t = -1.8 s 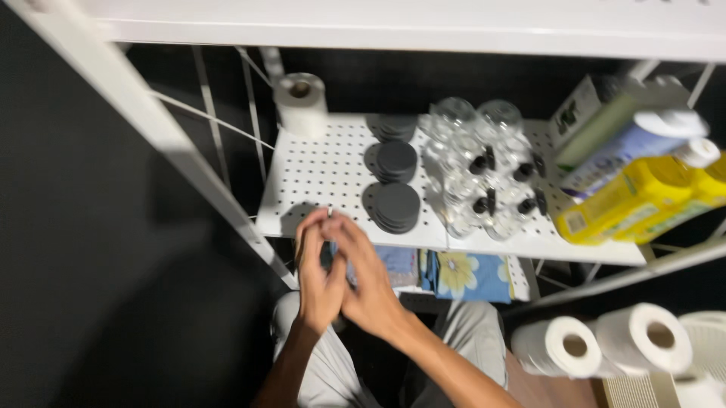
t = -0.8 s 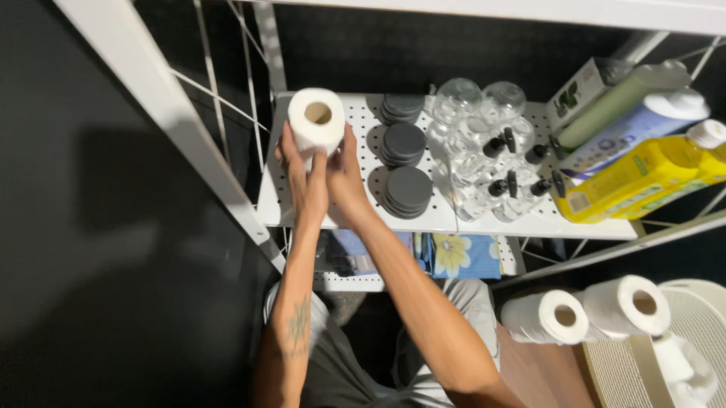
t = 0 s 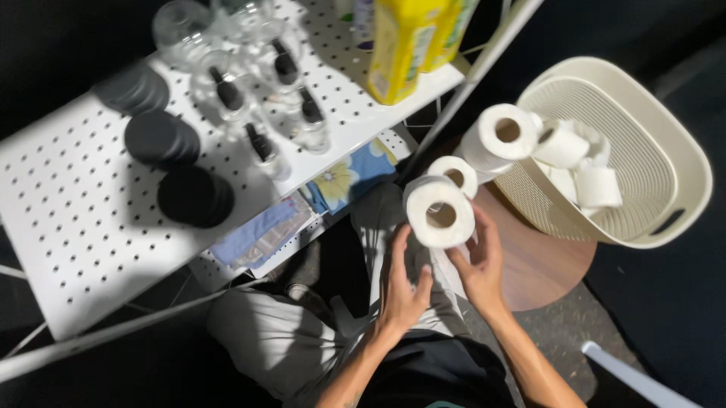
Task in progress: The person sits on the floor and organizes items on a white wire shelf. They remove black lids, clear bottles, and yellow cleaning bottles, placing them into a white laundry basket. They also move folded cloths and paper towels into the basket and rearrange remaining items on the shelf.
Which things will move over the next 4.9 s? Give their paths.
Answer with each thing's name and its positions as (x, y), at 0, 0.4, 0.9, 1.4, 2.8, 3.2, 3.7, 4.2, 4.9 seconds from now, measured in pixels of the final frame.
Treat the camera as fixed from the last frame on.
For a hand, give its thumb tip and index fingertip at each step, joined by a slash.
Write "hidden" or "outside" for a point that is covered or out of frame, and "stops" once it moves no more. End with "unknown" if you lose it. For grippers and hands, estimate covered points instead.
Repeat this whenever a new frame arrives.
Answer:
white toilet paper roll: (439, 213) (461, 173) stops
round black jar: (188, 195) (188, 195) (188, 195) (188, 195) (432, 259) (441, 233) (434, 235) stops
left hand: (428, 275)/(409, 231) (446, 230)/(431, 179) (395, 298)/(378, 257) (273, 303)/(238, 268) (432, 281)/(415, 249) (450, 261)/(434, 228) (443, 259)/(426, 229) (439, 261)/(424, 236) (372, 283)/(377, 270)
right hand: (444, 252)/(471, 210) (461, 212)/(490, 176) (433, 283)/(433, 254) (274, 306)/(256, 244) (421, 286)/(437, 246) (430, 253)/(446, 223) (424, 252)/(439, 222) (425, 250)/(442, 223) (375, 277)/(366, 266)

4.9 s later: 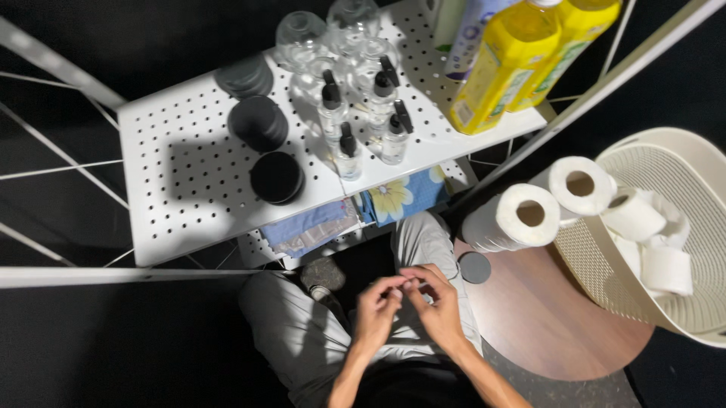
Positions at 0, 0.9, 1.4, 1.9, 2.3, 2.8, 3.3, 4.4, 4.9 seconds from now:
round black jar: (276, 177) (276, 181) (395, 271) (471, 268) (470, 266) stops
round black jar: (288, 197) (288, 197) (288, 197) (288, 197) (288, 197) (288, 197) (288, 197) (386, 268) (472, 272)
left hand: (401, 297)/(408, 287) (281, 219)/(255, 186) (389, 286)/(377, 262) (464, 292)/(460, 256) (461, 291)/(457, 259) (442, 325)/(442, 296) (323, 259)/(293, 214) (383, 281)/(371, 257) (452, 289)/(463, 260)
right hand: (407, 291)/(400, 278) (301, 232)/(307, 173) (396, 310)/(400, 257) (457, 291)/(481, 261) (458, 288)/(480, 258) (457, 293)/(467, 269) (340, 267)/(339, 202) (383, 306)/(395, 246) (460, 298)/(484, 266)

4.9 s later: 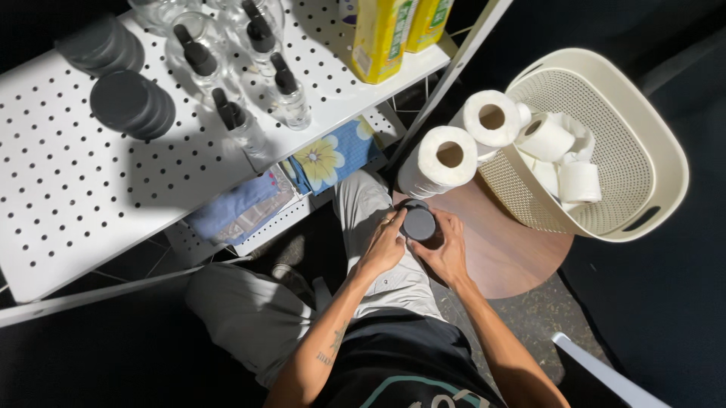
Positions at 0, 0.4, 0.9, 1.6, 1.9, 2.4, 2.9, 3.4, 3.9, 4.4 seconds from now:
round black jar: (121, 101) (121, 101) (121, 101) (88, 102) (98, 104) (287, 247) (417, 227) (419, 220) (417, 219) (412, 214)
left hand: (403, 243)/(409, 213) (407, 237)/(406, 210) (379, 263)/(387, 245) (129, 147)/(72, 114) (136, 144)/(75, 110) (282, 255)/(266, 240) (412, 256)/(401, 224) (413, 251)/(401, 218) (415, 251)/(401, 220) (282, 252)/(291, 234)
right hand: (412, 250)/(430, 215) (408, 240)/(427, 208) (385, 251)/(387, 231) (121, 151)/(101, 78) (114, 140)/(109, 97) (276, 281)/(292, 257) (406, 251)/(423, 237) (406, 240)/(424, 228) (407, 242)/(422, 227) (285, 264)/(282, 257)

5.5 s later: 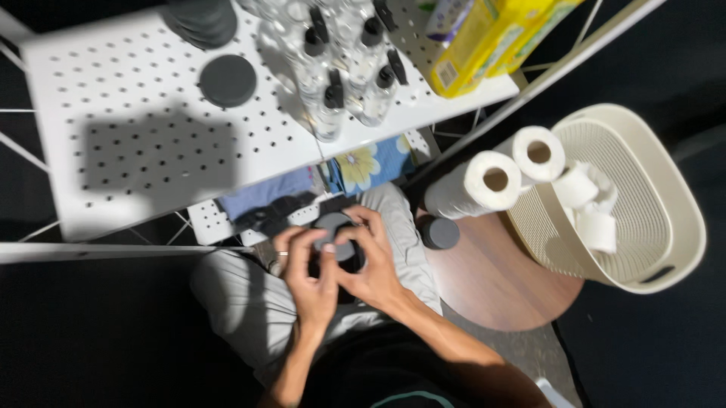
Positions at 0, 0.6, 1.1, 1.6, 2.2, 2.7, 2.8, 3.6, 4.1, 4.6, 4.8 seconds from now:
round black jar: (336, 236) (442, 267) (440, 266) (433, 263) (433, 263) (433, 263) (433, 263) hidden hidden hidden hidden
round black jar: (228, 80) (228, 80) (228, 80) (228, 80) (212, 73) (246, 147) (260, 178) (446, 271) (443, 269) (444, 263) (444, 263)
left hand: (328, 252)/(326, 238) (442, 302)/(443, 281) (440, 305)/(436, 282) (364, 252)/(375, 252) (215, 110)/(209, 80) (259, 178)/(255, 157) (270, 205)/(268, 186) (440, 306)/(447, 287) (437, 304)/(440, 282) (384, 278)/(400, 273) (303, 224)/(317, 223)
right hand: (327, 258)/(339, 246) (434, 291)/(445, 273) (433, 292)/(441, 279) (366, 255)/(369, 240) (217, 103)/(190, 58) (255, 175)/(251, 147) (252, 215)/(264, 176) (437, 294)/(451, 276) (436, 288)/(448, 274) (385, 271)/(383, 257) (291, 232)/(292, 204)

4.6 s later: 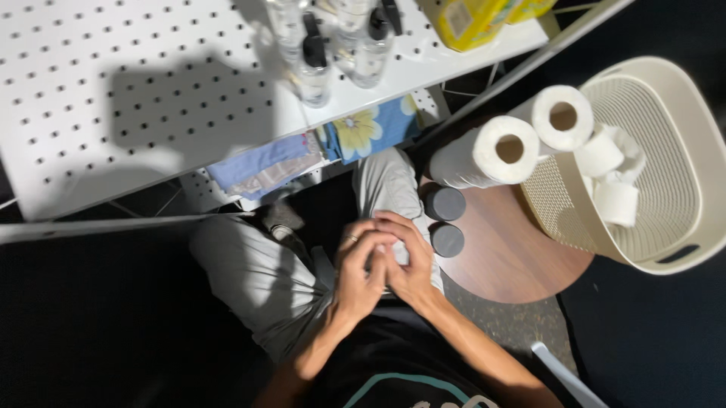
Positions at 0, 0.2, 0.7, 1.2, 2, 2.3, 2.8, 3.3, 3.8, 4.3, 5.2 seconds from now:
round black jar: hidden hidden outside outside (411, 242) (446, 249) (447, 238) (452, 232) hidden hidden hidden
round black jar: hidden hidden outside outside outside outside outside outside outside outside (146, 20)
left hand: (378, 252)/(396, 247) (285, 196)/(301, 196) outside outside (401, 258)/(392, 235) (430, 257)/(433, 239) (431, 254)/(432, 233) (406, 263)/(410, 262) (196, 89)/(203, 71) outside (158, 28)/(142, 34)
right hand: (379, 246)/(378, 231) (269, 206)/(270, 175) (134, 19)/outside (139, 5)/outside (398, 272)/(422, 223) (428, 273)/(455, 238) (430, 264)/(456, 229) (399, 244)/(403, 224) (176, 102)/(164, 31) outside (181, 62)/(200, 13)

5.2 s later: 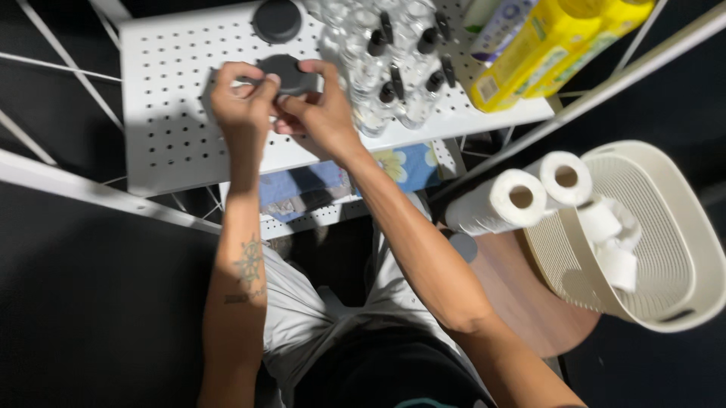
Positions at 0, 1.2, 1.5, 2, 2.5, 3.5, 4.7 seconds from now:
round black jar: (286, 75) (470, 284) (467, 279) (466, 281) (471, 284) stops
round black jar: (277, 20) hidden hidden hidden hidden (270, 29) (446, 268)
left hand: (275, 81)/(263, 83) (455, 308)/(458, 280) (453, 302)/(453, 273) (453, 302)/(452, 279) (433, 301)/(441, 283) (264, 89)/(263, 41) (433, 304)/(448, 284)
right hand: (283, 106)/(302, 74) (458, 310)/(481, 282) (455, 305)/(478, 276) (454, 308)/(478, 276) (450, 279)/(468, 250) (247, 40)/(260, 5) (430, 297)/(450, 283)

